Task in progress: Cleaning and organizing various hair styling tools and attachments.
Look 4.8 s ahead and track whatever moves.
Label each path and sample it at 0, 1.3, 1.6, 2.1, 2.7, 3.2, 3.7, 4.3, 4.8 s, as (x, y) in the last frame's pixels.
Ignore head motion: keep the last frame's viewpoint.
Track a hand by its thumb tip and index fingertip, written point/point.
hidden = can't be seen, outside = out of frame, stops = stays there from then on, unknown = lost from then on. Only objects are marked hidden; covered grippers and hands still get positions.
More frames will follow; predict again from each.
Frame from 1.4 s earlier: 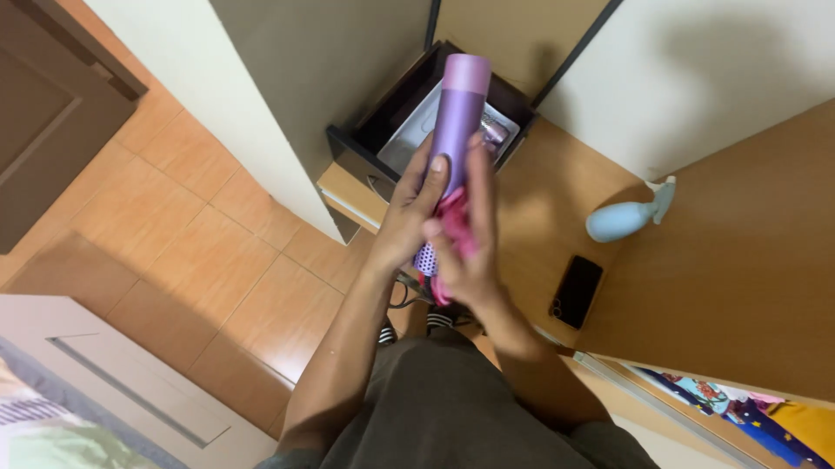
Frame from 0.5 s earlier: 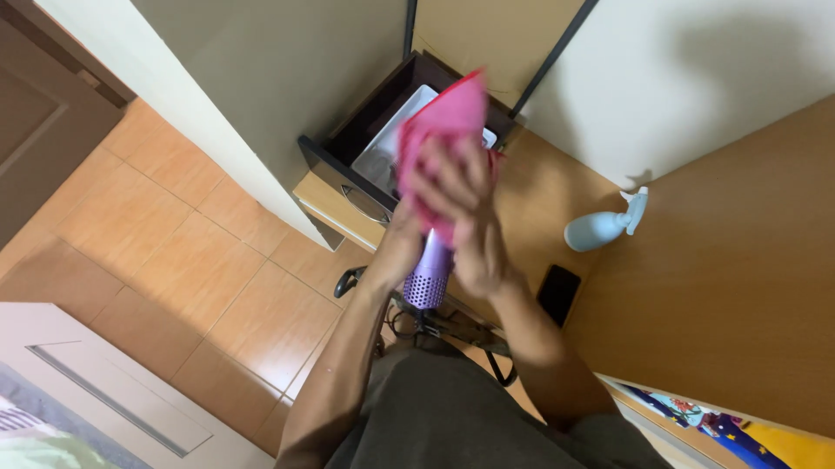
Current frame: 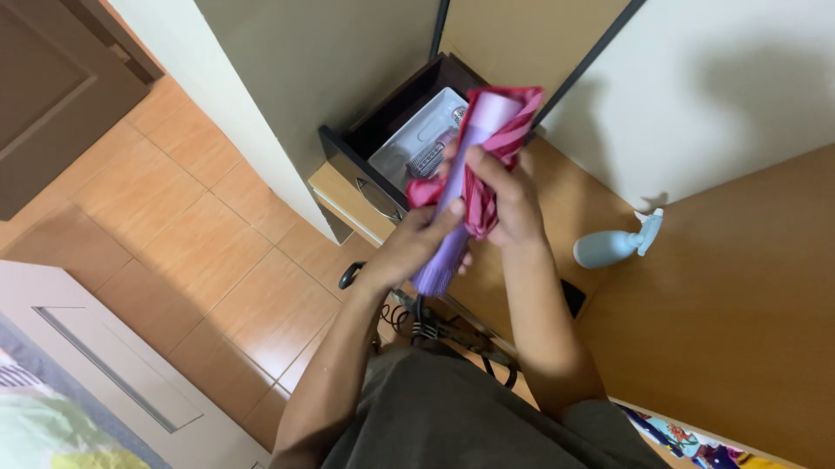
purple corded hair styler: (462, 195) (436, 199) (438, 174) (391, 118) (223, 154) (175, 191) (279, 206) (260, 244) (269, 272)
pink and red striped cloth: (489, 163) (480, 146) (452, 164) (431, 141) (355, 221) (351, 198) (338, 178) (327, 176) (315, 209)
left hand: (457, 205)/(468, 232) (391, 238)/(439, 260) (402, 198)/(420, 208) (386, 176)/(365, 147) (285, 164)/(282, 149) (192, 167)/(197, 160) (248, 221)/(234, 245) (238, 197)/(236, 181) (263, 259)/(263, 224)
right hand: (473, 155)/(459, 131) (493, 130)/(465, 104) (429, 157)/(424, 150) (404, 171)/(390, 178) (330, 236)/(340, 189) (335, 216)/(334, 205) (322, 194)/(328, 189) (308, 192)/(310, 180) (290, 217)/(287, 204)

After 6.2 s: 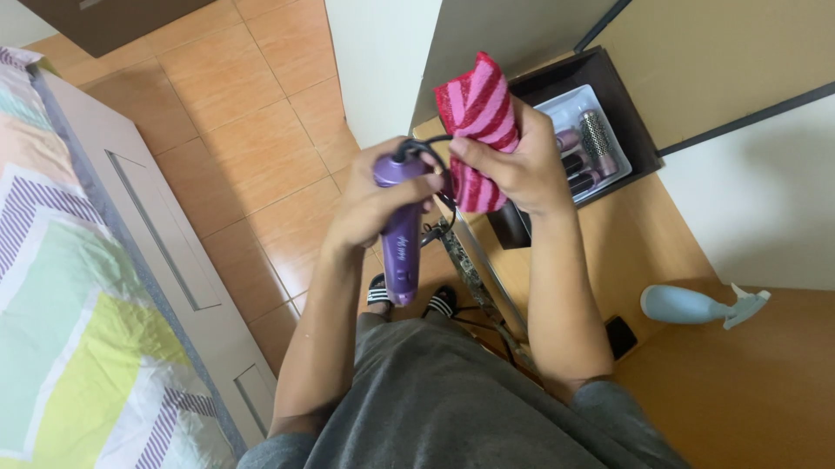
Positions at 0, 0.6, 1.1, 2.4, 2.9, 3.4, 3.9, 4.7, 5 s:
purple corded hair styler: (401, 227) (417, 250) (413, 236) (408, 238) (426, 246) (475, 207) (582, 264) (619, 284) (615, 270)
pink and red striped cloth: (478, 130) (474, 142) (468, 156) (429, 156) (470, 191) (545, 224) (751, 260) (727, 245) (744, 245)
left hand: (437, 189)/(435, 173) (429, 197)/(430, 186) (374, 131)/(406, 140) (415, 149)/(425, 137) (439, 155)/(446, 166) (491, 116)/(505, 121) (652, 179)/(654, 189) (720, 228)/(693, 246) (706, 229)/(687, 241)
right hand: (459, 142)/(469, 112) (458, 151)/(455, 150) (452, 168)/(456, 161) (419, 158)/(419, 145) (454, 197)/(455, 188) (542, 230)/(535, 225) (748, 265)/(740, 253) (715, 254)/(713, 254) (734, 241)/(734, 240)

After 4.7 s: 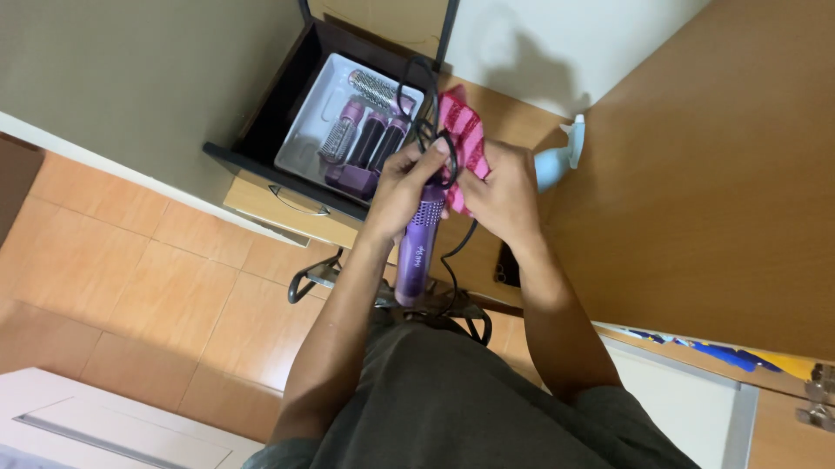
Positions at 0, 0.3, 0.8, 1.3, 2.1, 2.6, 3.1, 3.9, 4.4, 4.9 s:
purple corded hair styler: (419, 242) (418, 228) (417, 204) (420, 222) (386, 206) (430, 248) (401, 221) (381, 222) (443, 241) (445, 244)
pink and red striped cloth: (463, 147) (466, 143) (456, 151) (474, 152) (480, 153) (469, 142) (488, 155) (500, 121) (471, 141) (461, 140)
left hand: (441, 143)/(448, 165) (448, 142)/(448, 161) (418, 127)/(425, 137) (400, 116)/(426, 131) (335, 84)/(362, 104) (442, 143)/(452, 160) (355, 100)/(379, 109) (345, 107)/(361, 135) (429, 129)/(442, 167) (444, 141)/(454, 161)
right hand: (462, 161)/(461, 162) (456, 147)/(458, 144) (446, 165)/(453, 166) (465, 159)/(467, 164) (467, 160)/(463, 158) (461, 150)/(454, 151) (473, 164)/(476, 166) (484, 135)/(487, 131) (457, 154)/(454, 141) (454, 154)/(451, 154)

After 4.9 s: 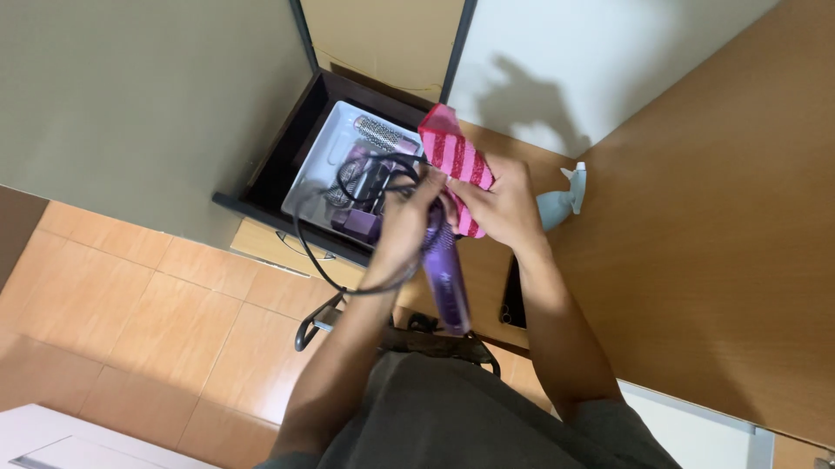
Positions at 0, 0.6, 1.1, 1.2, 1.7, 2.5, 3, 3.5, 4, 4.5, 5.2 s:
purple corded hair styler: (444, 266) (452, 262) (449, 269) (439, 257) (456, 267) (439, 255) (430, 247) (440, 252) (449, 240) (480, 218) (469, 238)
pink and red striped cloth: (455, 167) (460, 174) (457, 180) (456, 181) (470, 181) (464, 179) (467, 194) (487, 187) (452, 223) (505, 190) (478, 187)
left hand: (439, 169)/(449, 186) (430, 162)/(444, 183) (433, 176)/(444, 185) (418, 161)/(434, 181) (446, 171)/(456, 194) (422, 156)/(430, 179) (402, 145)/(420, 160) (404, 142)/(424, 154) (425, 133)/(445, 148) (468, 166)/(487, 158) (472, 190)/(484, 206)
right hand: (449, 180)/(446, 180) (454, 186)/(451, 174) (446, 188)/(442, 183) (446, 190)/(444, 189) (463, 187)/(459, 178) (462, 185)/(458, 183) (459, 204)/(459, 202) (476, 186)/(473, 199) (434, 237)/(442, 208) (500, 183)/(486, 194) (484, 195)/(487, 157)

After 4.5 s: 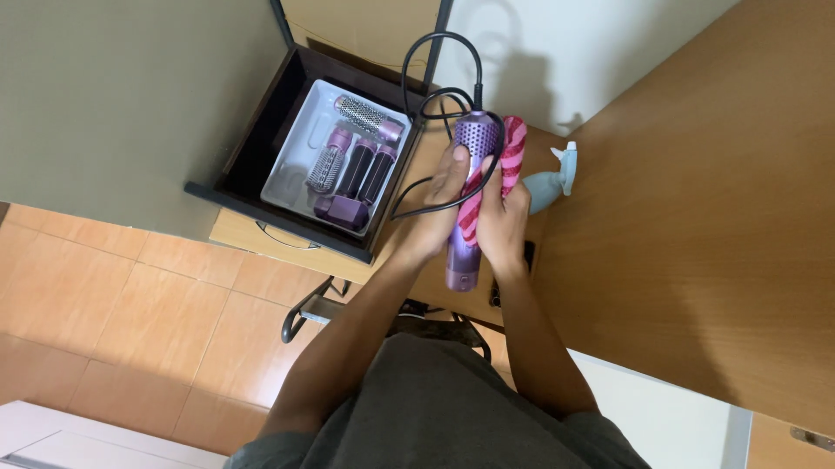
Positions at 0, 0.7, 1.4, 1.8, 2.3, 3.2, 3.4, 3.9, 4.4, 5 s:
purple corded hair styler: (470, 202) (459, 221) (458, 227) (434, 208) (445, 226) (452, 245) (463, 238) (434, 209) (444, 221) (436, 216)
pink and red striped cloth: (496, 172) (468, 169) (475, 164) (435, 215) (447, 203) (503, 212) (514, 203) (446, 220) (454, 214) (443, 227)
left hand: (457, 148)/(477, 137) (461, 171)/(474, 188) (445, 171)/(468, 170) (412, 151)/(459, 153) (445, 170)/(468, 158) (498, 231)/(487, 196) (505, 237)/(496, 205) (441, 167)/(441, 156) (435, 165)/(458, 161) (448, 170)/(459, 161)
right hand: (490, 165)/(476, 176) (474, 177)/(477, 137) (480, 145)/(484, 110) (433, 225)/(465, 173) (453, 214)/(461, 166) (508, 150)/(495, 164) (527, 142)/(510, 158) (450, 213)/(447, 186) (456, 205)/(485, 169) (466, 202)/(441, 206)

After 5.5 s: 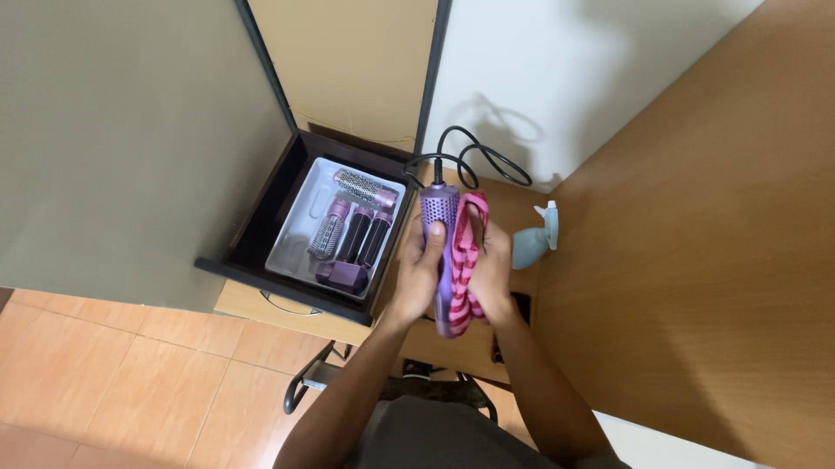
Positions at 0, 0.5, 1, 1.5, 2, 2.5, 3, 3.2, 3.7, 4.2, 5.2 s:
purple corded hair styler: (442, 261) (424, 254) (436, 259) (447, 272) (455, 262) (463, 279) (452, 245) (453, 258) (456, 248) (452, 272) (439, 266)
pink and red striped cloth: (466, 263) (463, 230) (444, 220) (452, 204) (467, 218) (479, 221) (480, 227) (481, 224) (431, 306) (466, 257) (468, 248)
left hand: (436, 225)/(448, 214) (391, 205)/(425, 210) (430, 214)/(443, 198) (427, 212)/(454, 195) (462, 216)/(467, 210) (452, 215)/(478, 215) (446, 186)/(468, 188) (452, 202)/(474, 199) (463, 206)/(478, 227) (456, 220)/(472, 222) (454, 224)/(456, 217)
right hand: (468, 216)/(457, 218) (473, 211)/(467, 192) (446, 230)/(452, 195) (452, 215)/(458, 175) (465, 219)/(473, 183) (483, 226)/(476, 205) (489, 240)/(479, 220) (493, 234)/(481, 218) (402, 312)/(420, 302) (465, 237)/(463, 231) (482, 218)/(466, 209)

